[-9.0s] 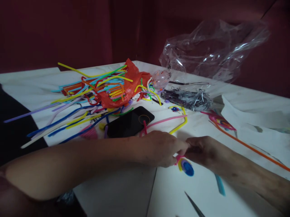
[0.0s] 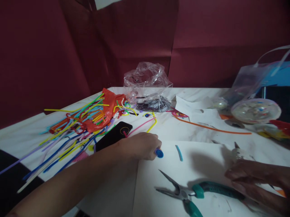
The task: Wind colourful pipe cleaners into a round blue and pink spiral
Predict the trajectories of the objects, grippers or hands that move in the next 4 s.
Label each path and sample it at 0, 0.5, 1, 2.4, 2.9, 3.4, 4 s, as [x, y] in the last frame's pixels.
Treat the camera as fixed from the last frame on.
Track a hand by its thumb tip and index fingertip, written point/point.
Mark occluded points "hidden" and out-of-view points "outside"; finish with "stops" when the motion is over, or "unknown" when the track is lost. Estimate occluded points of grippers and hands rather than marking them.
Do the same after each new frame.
long pink pipe cleaner: [141, 125] [141, 125] [141, 125] [141, 125] [141, 125] [141, 125] [133, 131]
short light blue pipe cleaner piece: [179, 153] [179, 153] [170, 146] [148, 137] [146, 137] [163, 136] [160, 136]
left hand: [153, 155]/[155, 154] [147, 129]/[146, 137] [151, 136]/[156, 137] [157, 140]/[153, 140] [157, 138]/[153, 140] [136, 120]/[142, 123] [123, 125]/[127, 130]

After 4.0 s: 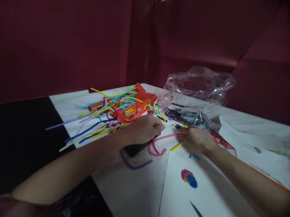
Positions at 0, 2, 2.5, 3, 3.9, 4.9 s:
long pink pipe cleaner: [164, 137] [249, 188] [218, 164] [197, 157] [188, 170] [202, 185]
left hand: [161, 128]/[161, 135] [189, 147]/[192, 157] [192, 161]/[194, 164] [193, 160]/[187, 161] [183, 167]/[183, 168] [192, 187]/[189, 179]

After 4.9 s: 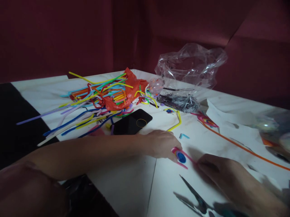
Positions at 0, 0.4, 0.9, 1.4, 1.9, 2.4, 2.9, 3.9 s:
left hand: [181, 164]/[179, 157] [181, 162]/[180, 157] [183, 161]/[175, 156] [182, 160]/[175, 154] [182, 162]/[179, 156] [183, 163]/[177, 156] [180, 159]/[177, 157] [186, 161]/[188, 161]
right hand: [200, 162]/[203, 173] [190, 165]/[194, 173] [189, 162]/[186, 166] [193, 163]/[190, 168] [192, 163]/[187, 165] [194, 163]/[191, 169] [193, 162]/[191, 167] [193, 162]/[190, 165]

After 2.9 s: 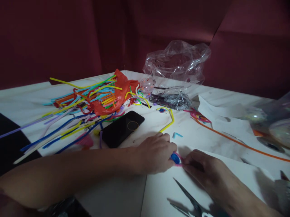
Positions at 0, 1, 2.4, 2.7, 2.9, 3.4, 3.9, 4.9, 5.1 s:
long pink pipe cleaner: [181, 163] [182, 161] [183, 165] [183, 166] [183, 166] [189, 174] [186, 171] [184, 167] [184, 167]
left hand: [173, 161]/[170, 160] [180, 162]/[181, 162] [179, 201]/[178, 165] unknown

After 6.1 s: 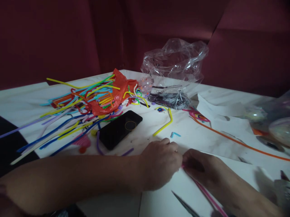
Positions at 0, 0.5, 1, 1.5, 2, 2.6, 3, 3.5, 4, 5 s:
long pink pipe cleaner: [193, 178] [184, 166] [184, 166] [181, 167] [182, 169] [183, 171] [180, 169] stops
left hand: [176, 166]/[171, 166] [177, 167]/[170, 164] [175, 165]/[170, 164] [163, 159]/[162, 152] [176, 173]/[171, 165] [174, 169]/[174, 163] [172, 164]/[171, 162] [169, 163]/[172, 162] [166, 159]/[171, 156] [179, 177]/[173, 162]
right hand: [185, 165]/[183, 169] [186, 166]/[183, 170] [184, 166]/[181, 172] [184, 166]/[184, 172] [186, 169]/[188, 176] [181, 168]/[184, 177] [183, 170]/[183, 174] [181, 169]/[182, 175] [183, 170]/[185, 176] [184, 172]/[187, 178]

